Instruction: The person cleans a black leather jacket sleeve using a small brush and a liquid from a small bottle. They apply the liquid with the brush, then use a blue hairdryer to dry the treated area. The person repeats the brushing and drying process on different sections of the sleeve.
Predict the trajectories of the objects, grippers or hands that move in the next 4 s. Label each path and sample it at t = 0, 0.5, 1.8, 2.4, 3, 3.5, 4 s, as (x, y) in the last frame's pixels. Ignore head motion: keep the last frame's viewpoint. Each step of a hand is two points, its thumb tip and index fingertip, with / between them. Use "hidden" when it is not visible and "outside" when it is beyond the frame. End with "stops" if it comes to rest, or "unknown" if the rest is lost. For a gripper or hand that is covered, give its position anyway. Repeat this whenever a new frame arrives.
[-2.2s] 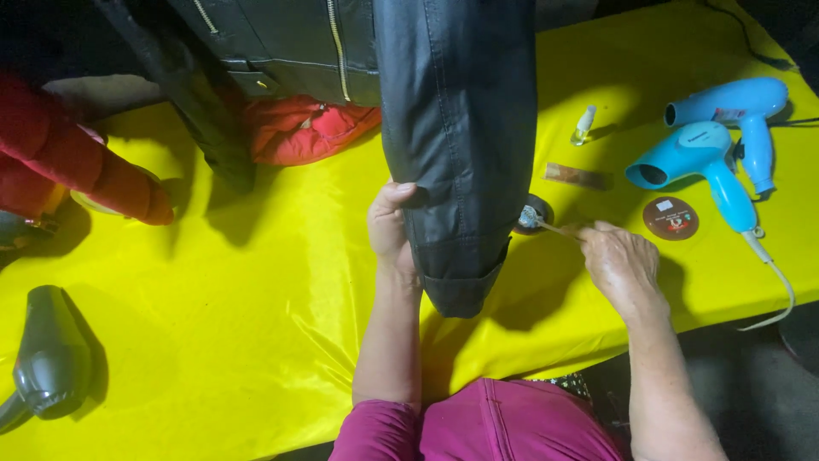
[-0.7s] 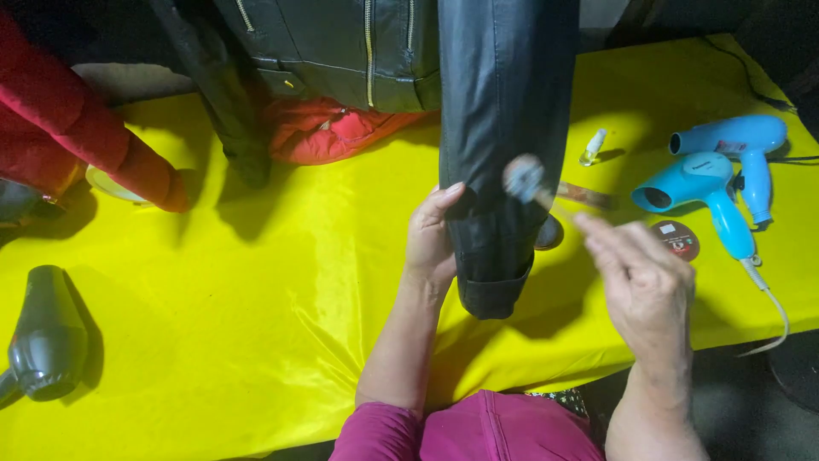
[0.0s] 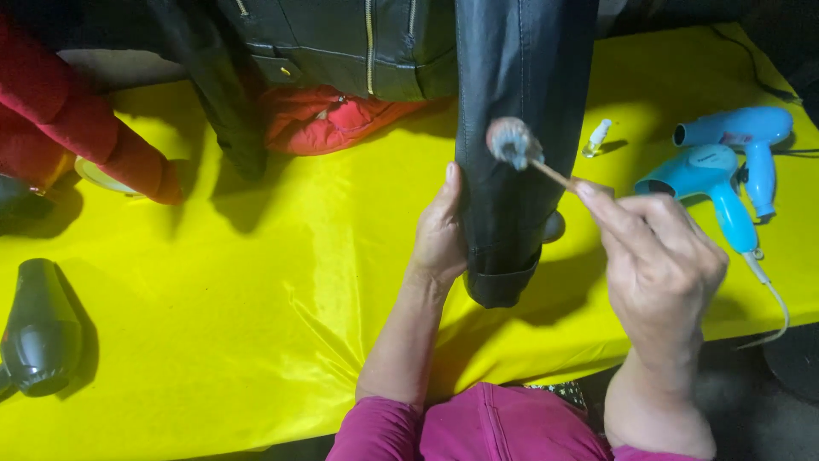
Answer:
black leather jacket sleeve: (518, 115) (521, 156) (527, 200) (529, 191) (523, 175) (520, 168) (450, 165)
small wooden-handled brush: (544, 168) (582, 212) (630, 261) (558, 284) (601, 225) (587, 197) (590, 226)
left hand: (452, 167)/(494, 161) (443, 158)/(486, 145) (478, 212)/(506, 194) (476, 204)/(501, 187) (469, 198)/(497, 186) (468, 194)/(498, 187) (416, 188)/(415, 194)
right hand: (590, 208)/(580, 190) (631, 247)/(617, 225) (661, 295)/(656, 277) (609, 308)/(598, 290) (632, 259)/(627, 239) (617, 232)/(616, 215) (624, 248)/(618, 230)

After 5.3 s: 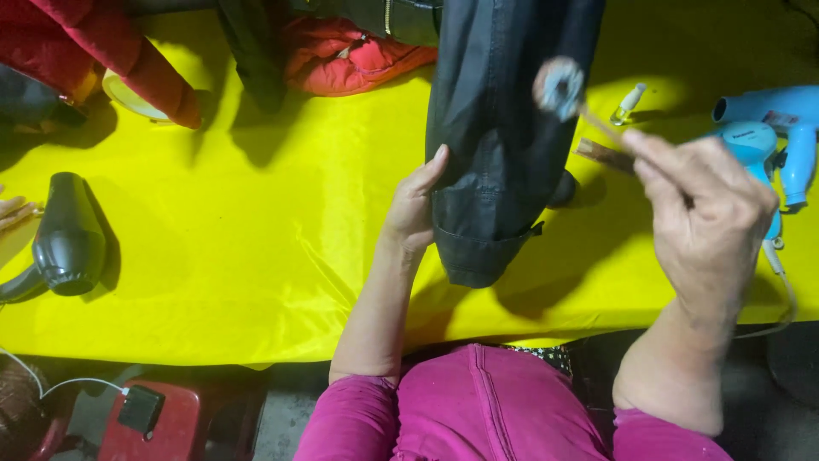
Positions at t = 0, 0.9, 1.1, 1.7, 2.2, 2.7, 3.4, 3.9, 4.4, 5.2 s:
black leather jacket sleeve: (505, 122) (521, 128) (509, 125) (532, 135) (544, 145) (543, 135) (500, 131) (530, 111) (530, 107) (512, 115)
small wooden-handled brush: (595, 122) (545, 146) (551, 188) (557, 238) (575, 256) (564, 265) (616, 235) (618, 197) (536, 184) (544, 203)
left hand: (445, 149)/(472, 144) (471, 205)/(478, 151) (461, 200)/(463, 140) (478, 168)/(500, 167) (483, 162)/(514, 153) (512, 197)/(519, 187) (471, 189)/(496, 181) (494, 217)/(501, 193) (487, 224)/(491, 200) (474, 224)/(478, 197)
right hand: (632, 156)/(628, 134) (594, 178)/(581, 156) (607, 216)/(592, 192) (616, 267)/(606, 242) (616, 287)/(608, 264) (610, 298)/(605, 274) (640, 271)/(638, 250) (643, 235)/(643, 213) (598, 203)/(587, 182) (592, 227)/(585, 205)

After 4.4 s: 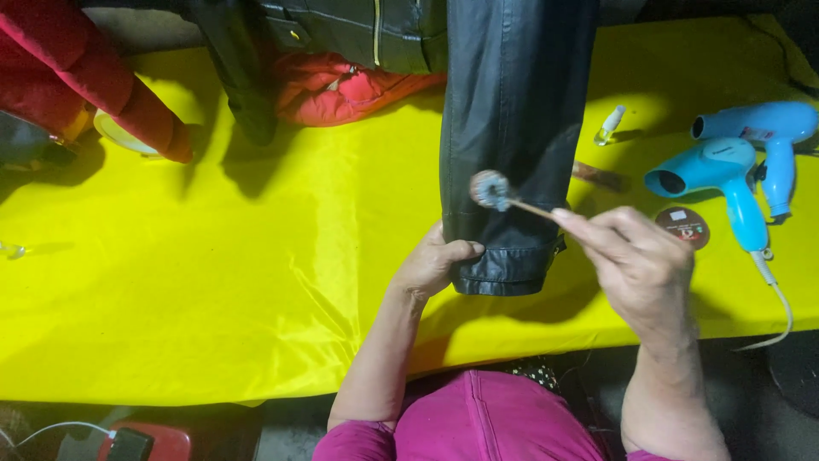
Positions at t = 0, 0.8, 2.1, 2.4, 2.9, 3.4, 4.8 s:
black leather jacket sleeve: (514, 131) (497, 139) (553, 104) (516, 73) (481, 114) (489, 95) (479, 91)
small wooden-handled brush: (525, 206) (534, 225) (592, 88) (612, 72) (618, 148) (574, 212) (497, 127)
left hand: (479, 246)/(481, 222) (466, 247)/(468, 219) (495, 76)/(525, 74) (501, 94)/(506, 73) (431, 87)/(451, 84) (442, 83)/(460, 72) (437, 150)/(427, 71)
right hand: (587, 223)/(574, 203) (583, 246)/(574, 225) (638, 120)/(629, 94) (654, 111)/(655, 81) (654, 176)/(645, 155) (609, 225)/(594, 209) (562, 153)/(544, 129)

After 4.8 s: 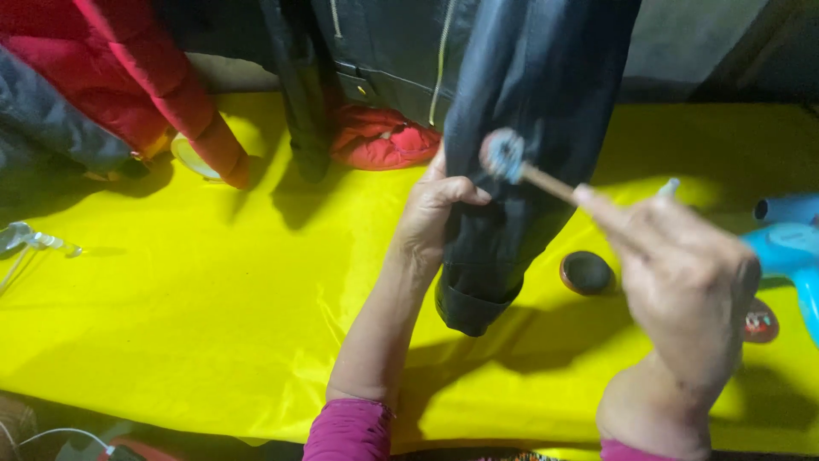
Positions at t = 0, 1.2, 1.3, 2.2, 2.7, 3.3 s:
black leather jacket sleeve: (527, 147) (563, 157) (565, 148) (542, 159) (563, 168) (556, 181)
small wooden-handled brush: (544, 181) (688, 105) (560, 164) (606, 167) (557, 150) (638, 122)
left hand: (481, 197)/(478, 126) (530, 211)/(526, 158) (524, 215)/(523, 169) (507, 203)/(493, 139) (521, 219)/(522, 158) (519, 215)/(511, 150)
right hand: (608, 211)/(592, 187) (720, 173)/(714, 134) (631, 189)/(619, 169) (667, 203)/(663, 176) (622, 177)/(617, 159) (685, 172)/(680, 143)

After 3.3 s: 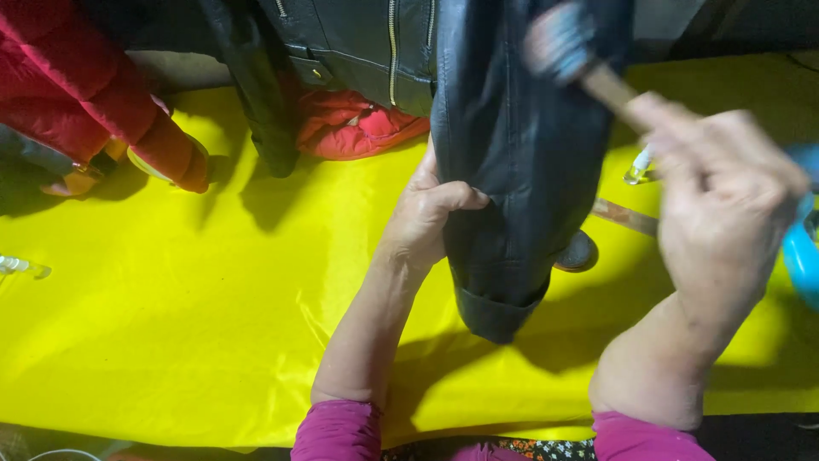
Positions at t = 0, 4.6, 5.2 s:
black leather jacket sleeve: (522, 154) (474, 137) (474, 162)
small wooden-handled brush: (601, 82) outside (597, 100)
left hand: (485, 194)/(474, 125) (474, 162)/(465, 118) (474, 171)/(467, 121)
right hand: (655, 133)/(647, 101) (713, 59)/(670, 4) (704, 130)/(672, 99)

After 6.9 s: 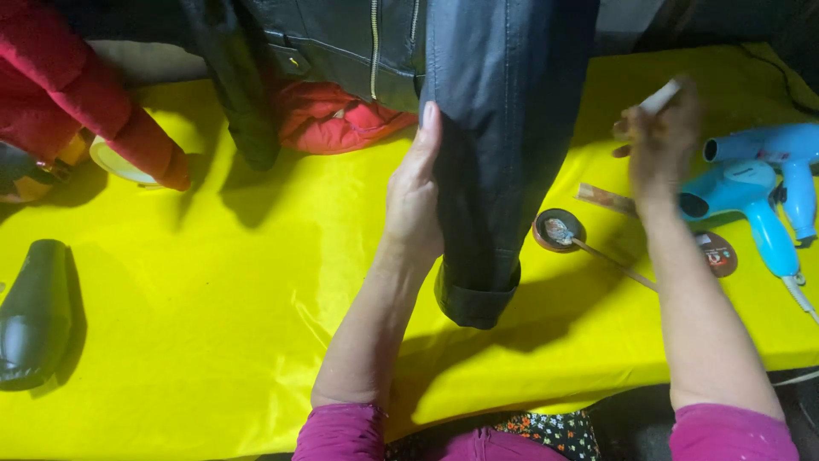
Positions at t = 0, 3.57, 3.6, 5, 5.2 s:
black leather jacket sleeve: (499, 143) (508, 177) (510, 174) (547, 156) (557, 167)
small spray bottle with white top: (646, 109) (694, 234) (693, 226) (728, 23) (647, 95)
left hand: (423, 120)/(447, 116) (454, 111)/(474, 84) (455, 110)/(479, 84) (464, 113)/(509, 104) (497, 122)/(535, 112)
right hand: (639, 106)/(671, 85) (687, 256)/(674, 205) (694, 246)/(675, 191) outside/(734, 27) (624, 66)/(624, 45)

